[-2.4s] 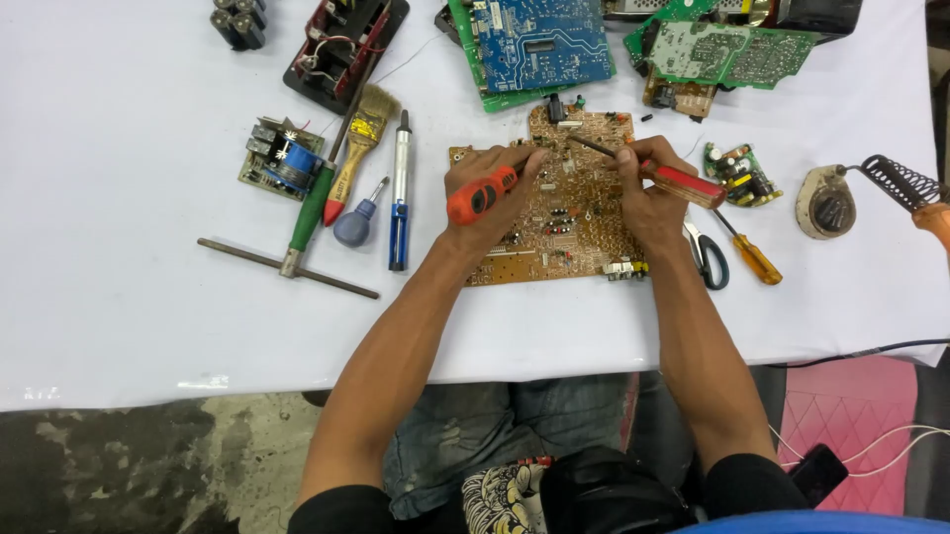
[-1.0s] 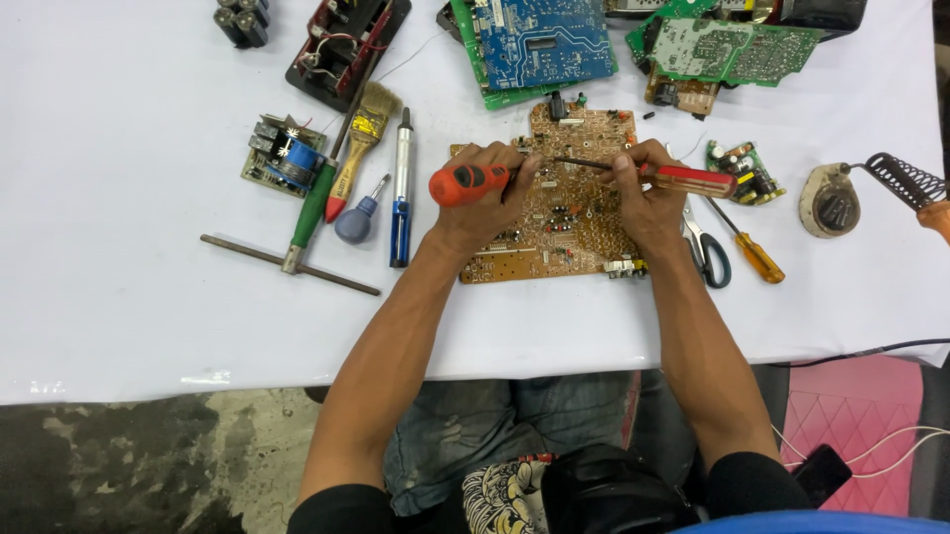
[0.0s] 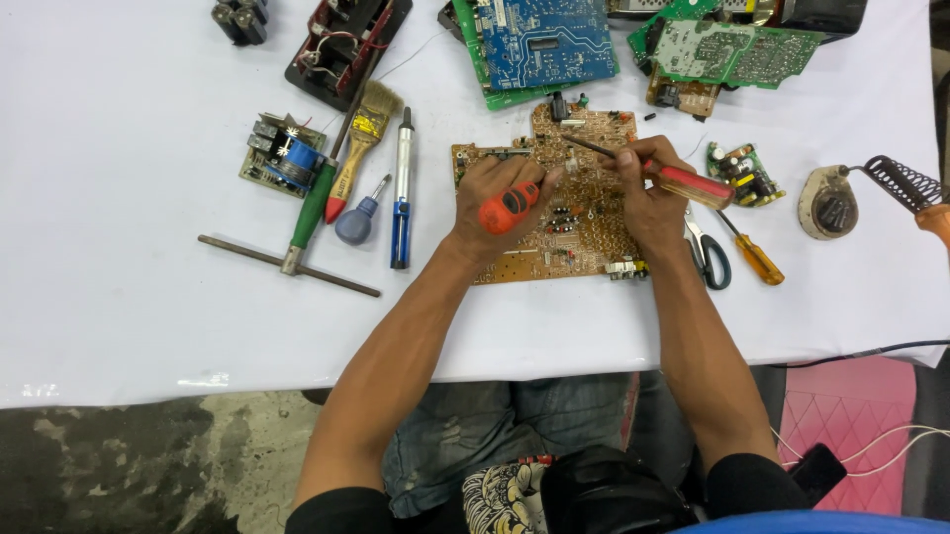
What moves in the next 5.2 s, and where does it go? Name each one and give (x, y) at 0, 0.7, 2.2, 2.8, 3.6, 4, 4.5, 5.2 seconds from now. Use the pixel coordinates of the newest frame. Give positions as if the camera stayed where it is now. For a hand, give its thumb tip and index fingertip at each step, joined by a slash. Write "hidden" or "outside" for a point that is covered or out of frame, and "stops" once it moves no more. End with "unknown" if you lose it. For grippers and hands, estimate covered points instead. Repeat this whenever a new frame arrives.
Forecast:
orange and black handled screwdriver: (517, 200) (508, 197) (502, 193) (498, 191) (498, 192) (498, 191) (497, 194) (504, 187)
left hand: (562, 174)/(540, 192) (556, 169)/(536, 183) (550, 159)/(535, 166) (546, 157)/(536, 160) (548, 159)/(536, 166) (547, 163)/(533, 174) (543, 163)/(526, 178) (539, 164)/(520, 185)

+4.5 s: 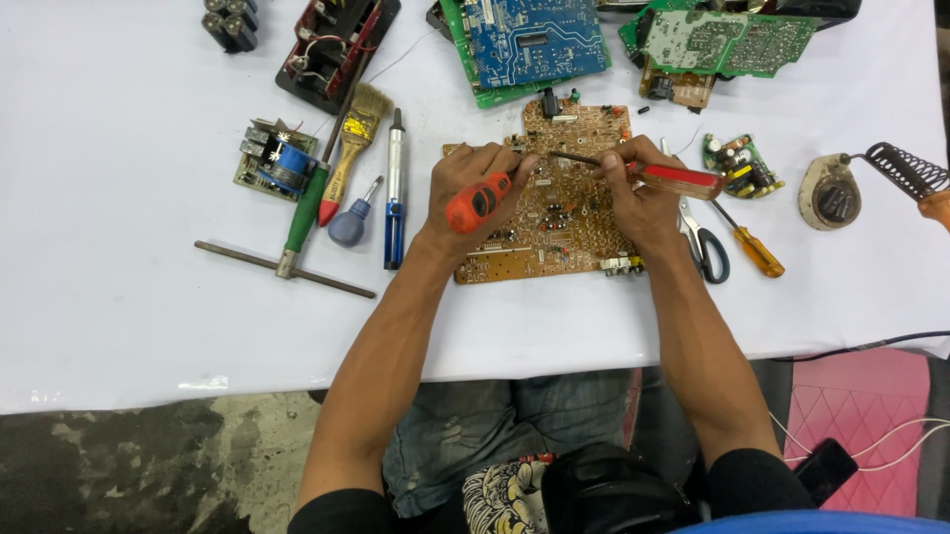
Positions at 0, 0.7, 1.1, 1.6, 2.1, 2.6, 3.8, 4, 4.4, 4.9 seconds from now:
orange and black handled screwdriver: (488, 193) (495, 186) (494, 187) (500, 197) (490, 181) (483, 173) (478, 169) (484, 167) (480, 143) (472, 130)
translucent red handled screwdriver: (644, 171) (645, 174) (646, 175) (641, 175) (641, 175) (637, 176) (652, 172) (658, 173) (648, 171) (663, 162)
left hand: (534, 160)/(517, 176) (530, 162)/(511, 183) (532, 163)/(511, 185) (539, 167)/(519, 189) (531, 158)/(510, 186) (529, 157)/(507, 180) (520, 157)/(504, 178) (526, 164)/(510, 182) (523, 156)/(503, 193) (517, 154)/(494, 192)
right hand: (604, 151)/(600, 161) (604, 152)/(598, 163) (603, 155)/(595, 165) (599, 156)/(594, 165) (599, 158)/(593, 165) (592, 162)/(590, 168) (611, 155)/(607, 167) (617, 159)/(609, 172) (597, 166)/(591, 183) (622, 152)/(614, 168)

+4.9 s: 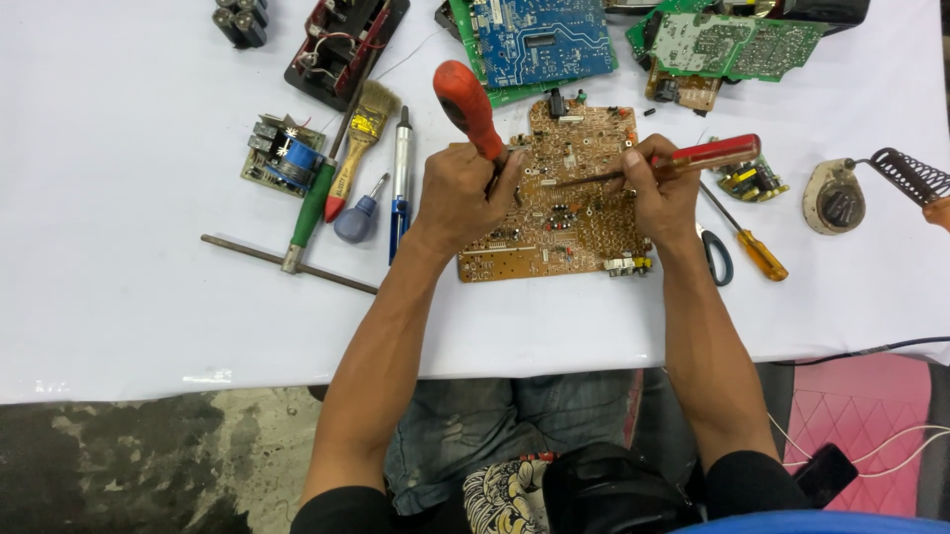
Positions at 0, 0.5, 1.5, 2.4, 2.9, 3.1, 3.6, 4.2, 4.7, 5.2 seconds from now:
orange and black handled screwdriver: (479, 128) (478, 161) (474, 172) (483, 184) (491, 192) stops
left hand: (523, 153)/(499, 190) (523, 156)/(512, 173) (529, 152)/(512, 164) (541, 155)/(534, 151) (547, 159)/(538, 148) (548, 160)/(545, 149) (543, 162)/(543, 149) (548, 161)/(551, 149) stops
right hand: (627, 153)/(619, 169) (622, 151)/(615, 162) (616, 142)/(613, 149) (613, 142)/(609, 150) (618, 139)/(614, 147) (615, 143)/(610, 151) (617, 141)/(613, 149) (619, 137)/(615, 144) (630, 137)/(623, 148) (631, 140)/(624, 152)

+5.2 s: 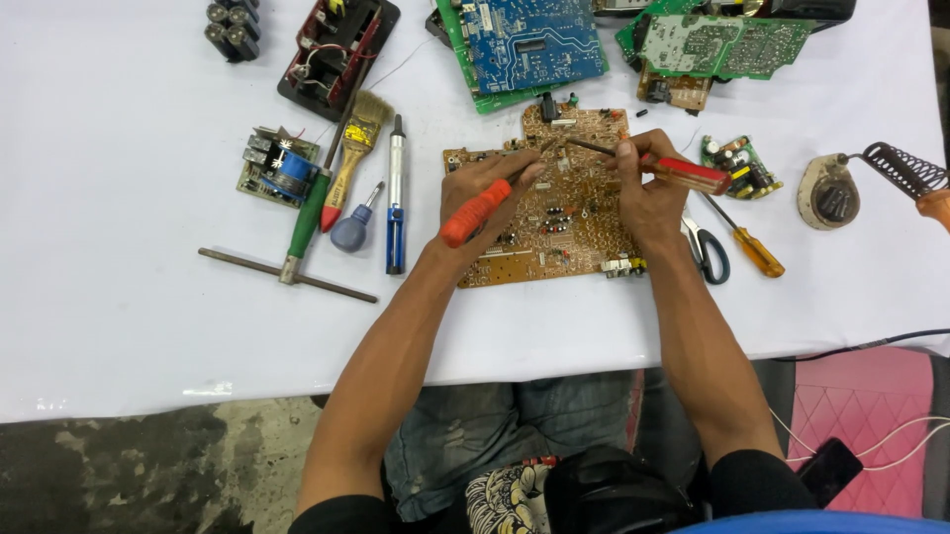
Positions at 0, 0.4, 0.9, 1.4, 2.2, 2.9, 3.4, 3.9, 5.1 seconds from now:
translucent red handled screwdriver: (659, 163) (662, 161) (666, 157) (673, 158) (651, 165) (643, 168) (653, 169) (660, 167) (685, 154)
left hand: (543, 168)/(546, 157) (541, 163)/(546, 152) (535, 163)/(538, 153) (534, 159)/(534, 152) (537, 164)/(534, 159) (530, 159)/(525, 162) (537, 165)/(528, 169) (539, 173)/(526, 179) (555, 184)/(544, 188)
right hand: (622, 142)/(616, 154) (628, 134)/(622, 144) (637, 131)/(631, 140) (637, 132)/(631, 143) (608, 147)/(605, 154) (601, 149)/(599, 159) (611, 149)/(606, 162) (619, 149)/(614, 162) (644, 138)/(636, 159)

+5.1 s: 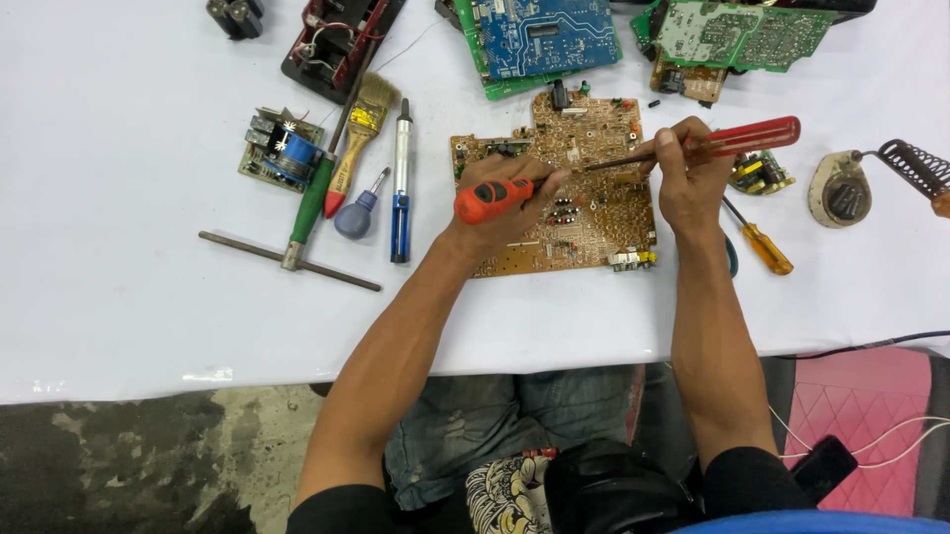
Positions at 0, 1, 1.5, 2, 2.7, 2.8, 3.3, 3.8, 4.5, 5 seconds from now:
orange and black handled screwdriver: (511, 193) (514, 195) (503, 181) (499, 179) (500, 181) (502, 184) (505, 190) (503, 186) (497, 175) (494, 166)
translucent red handled screwdriver: (699, 147) (697, 145) (718, 143) (737, 135) (732, 137) (734, 137) (728, 140) (734, 137) (748, 132) (704, 144)
left hand: (566, 175)/(555, 178) (575, 182)/(567, 186) (565, 177)/(557, 180) (562, 170)/(558, 173) (566, 175)/(559, 178) (565, 172)/(558, 177) (564, 172)/(559, 177) (564, 172)/(557, 175) (556, 170)/(536, 185) (558, 176)/(546, 187)
right hand: (658, 129)/(648, 151) (661, 129)/(651, 152) (682, 121)/(672, 147) (700, 116)/(688, 143) (698, 119)/(686, 144) (700, 117)/(688, 142) (696, 115)/(687, 138) (692, 120)/(684, 148) (714, 113)/(704, 136) (664, 125)/(655, 146)

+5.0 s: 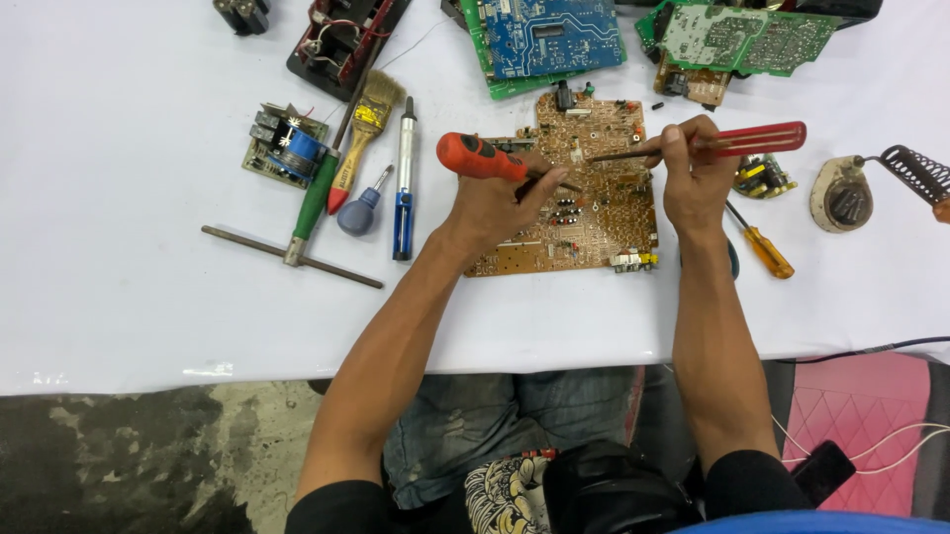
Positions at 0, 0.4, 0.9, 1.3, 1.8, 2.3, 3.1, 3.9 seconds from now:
orange and black handled screwdriver: (499, 165) (505, 179) (509, 187) (508, 188) (498, 175) (500, 181) stops
translucent red handled screwdriver: (708, 145) (695, 148) (703, 144) (707, 144) (711, 146) (703, 151) (657, 168) (660, 172)
left hand: (562, 175)/(550, 186) (571, 177)/(561, 186) (569, 179)/(559, 185) (571, 180)/(561, 184) (560, 168)/(554, 171) (554, 163)/(547, 167) (549, 155)/(543, 157) (553, 165)/(541, 176)
right hand: (669, 125)/(659, 146) (656, 134)/(650, 155) (662, 130)/(655, 151) (669, 126)/(662, 148) (676, 124)/(668, 146) (659, 133)/(652, 151) (616, 144)/(613, 151) (613, 152)/(611, 162)

